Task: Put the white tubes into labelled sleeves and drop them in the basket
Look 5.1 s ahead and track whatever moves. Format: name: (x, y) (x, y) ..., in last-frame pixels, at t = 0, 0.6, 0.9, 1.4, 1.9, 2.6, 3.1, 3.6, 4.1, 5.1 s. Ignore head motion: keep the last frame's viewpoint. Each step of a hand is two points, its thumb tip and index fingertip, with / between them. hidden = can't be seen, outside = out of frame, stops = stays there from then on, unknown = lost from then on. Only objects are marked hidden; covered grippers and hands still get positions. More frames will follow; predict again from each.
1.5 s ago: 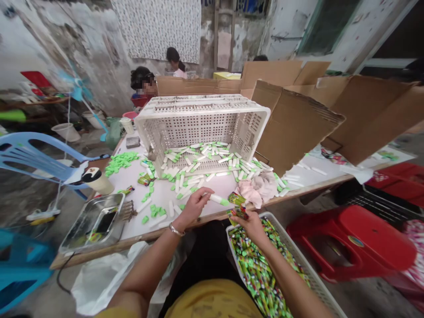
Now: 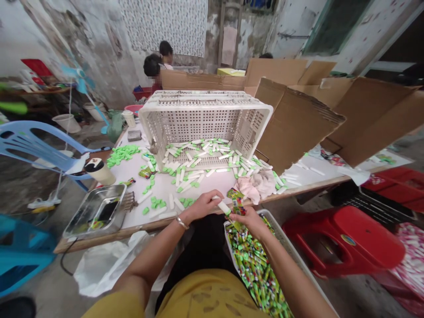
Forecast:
stack of printed label sleeves: (238, 210) (239, 206) (249, 212) (282, 232) (253, 197) (263, 204) (257, 214) (245, 209) (250, 211) (250, 211)
white tube with green cap: (223, 207) (227, 208) (240, 210) hidden hidden hidden hidden hidden hidden hidden
white tube with green cap: (222, 170) (222, 170) (222, 170) (222, 170) (223, 176) (250, 206) (247, 205) (232, 206) (230, 201) (241, 210)
left hand: (221, 200)/(224, 201) (225, 201)/(227, 200) (242, 213)/(246, 209) (222, 173)/(224, 172) (222, 180)/(222, 178) (248, 207)/(246, 207) (242, 206)/(244, 207) (236, 207)/(234, 211) (224, 199)/(223, 199) (235, 200)/(235, 204)
right hand: (229, 215)/(228, 212) (232, 211)/(229, 210) (242, 218)/(239, 218) (272, 228)/(272, 239) (245, 197)/(248, 205) (253, 205)/(257, 216) (249, 214)/(248, 211) (236, 213)/(236, 208) (242, 215)/(243, 218) (241, 216)/(239, 216)

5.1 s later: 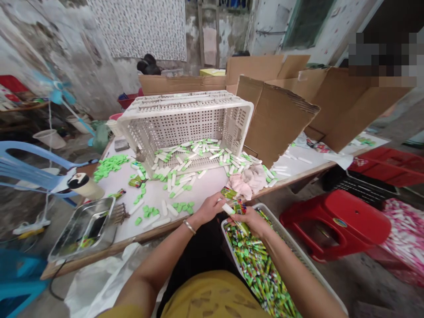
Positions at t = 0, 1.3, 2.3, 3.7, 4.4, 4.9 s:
stack of printed label sleeves: (239, 208) (261, 211) (220, 203) (227, 200) (235, 211) (232, 208)
white tube with green cap: hidden hidden (206, 204) (208, 205) (209, 197) (214, 194)
left hand: (225, 200)/(225, 203) (228, 203)/(228, 203) (216, 206)/(213, 207) (219, 206)/(216, 210) (212, 195)/(208, 196) (216, 191)/(212, 183)
right hand: (231, 215)/(230, 215) (254, 209)/(253, 207) (209, 211)/(211, 209) (221, 204)/(222, 201) (227, 210)/(226, 210) (223, 210)/(223, 211)

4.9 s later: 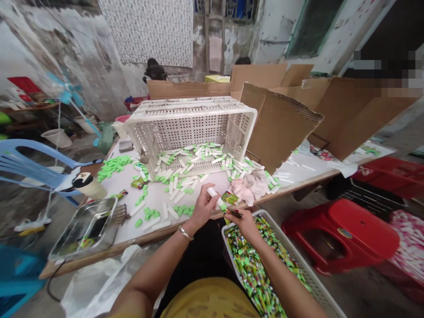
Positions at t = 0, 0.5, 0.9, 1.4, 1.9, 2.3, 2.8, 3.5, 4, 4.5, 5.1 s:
stack of printed label sleeves: (235, 214) (234, 211) (232, 216) (239, 218) (277, 226) (230, 216) (225, 210) (240, 213) (248, 216) (241, 212) (255, 219)
white tube with green cap: (217, 198) (220, 205) (222, 211) (231, 216) hidden hidden hidden hidden hidden hidden hidden
white tube with green cap: hidden hidden hidden hidden hidden hidden (208, 195) (215, 201) (227, 208) (230, 217) (246, 219)
left hand: (219, 196)/(215, 188) (219, 200)/(218, 198) (224, 212)/(225, 210) (231, 215)/(232, 213) (242, 216)/(242, 213) (179, 200)/(179, 199) (206, 203)/(212, 201) (214, 206)/(214, 200) (219, 200)/(222, 201) (228, 209)/(230, 212) (245, 220)/(246, 223)
right hand: (225, 215)/(225, 216) (226, 216)/(224, 214) (223, 220)/(220, 216) (231, 223)/(229, 221) (269, 223)/(268, 218) (221, 219)/(224, 219) (215, 214)/(217, 209) (234, 212)/(233, 214) (238, 217)/(237, 217) (232, 220)/(232, 218) (248, 224)/(248, 225)

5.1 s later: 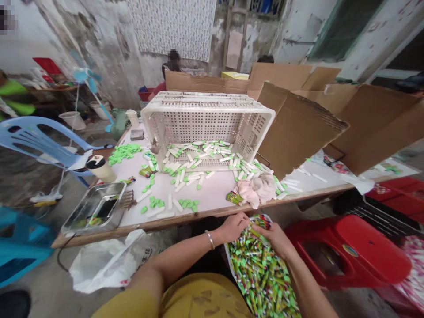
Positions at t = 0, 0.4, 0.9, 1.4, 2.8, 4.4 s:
stack of printed label sleeves: (261, 222) (282, 229) (238, 206) (232, 204) (241, 211) hidden
white tube with green cap: (200, 182) (200, 182) (209, 184) (218, 204) (226, 208) hidden
left hand: (249, 221)/(251, 224) (213, 184)/(214, 184) (209, 190)/(210, 183) (226, 204)/(222, 204) (225, 204)/(224, 205) (187, 184)/(187, 181)
right hand: (254, 225)/(252, 226) (274, 228)/(273, 225) (228, 206)/(232, 206) (223, 209)/(224, 205) (231, 217)/(229, 214) unknown

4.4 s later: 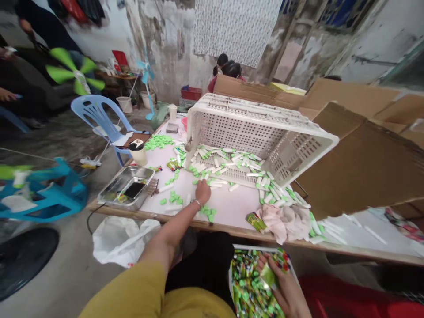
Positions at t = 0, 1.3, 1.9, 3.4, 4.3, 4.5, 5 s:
stack of printed label sleeves: hidden (269, 240) (282, 249) hidden (272, 240) (277, 242) (288, 255)
white tube with green cap: hidden (254, 223) (257, 223) (226, 211) (253, 220) (249, 222) (260, 228)
left hand: (210, 188)/(209, 184) (258, 237)/(255, 237) (255, 230)/(252, 227) (231, 219)/(227, 223) (252, 230)/(251, 230) (246, 228)/(245, 222) (255, 222)/(255, 219)

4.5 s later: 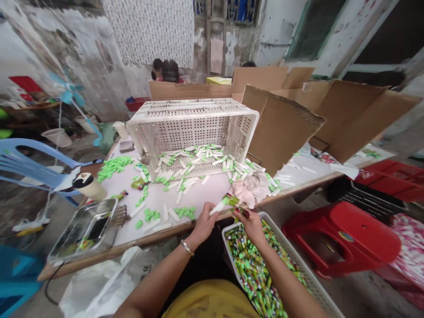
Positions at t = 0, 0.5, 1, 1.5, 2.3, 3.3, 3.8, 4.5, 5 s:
stack of printed label sleeves: (242, 211) (251, 217) (246, 219) (241, 215) (243, 221) (247, 210) (251, 198) (233, 194) (228, 195)
white tube with green cap: (219, 206) (225, 207) (228, 212) (228, 215) (230, 221) (232, 214) (232, 207) (223, 203) (219, 200)
left hand: (217, 212)/(216, 207) (219, 204)/(220, 201) (224, 206)/(227, 208) (227, 208)/(228, 211) (230, 216)/(231, 218) (231, 217)/(231, 218) (231, 211)/(230, 210) (220, 205)/(221, 208) (219, 204)/(218, 205)
right hand: (235, 212)/(234, 217) (242, 216)/(238, 220) (236, 219)/(234, 219) (232, 223)/(230, 220) (233, 228)/(234, 228) (238, 206)/(239, 211) (241, 199)/(244, 203) (229, 194)/(229, 199) (220, 196)/(218, 196)

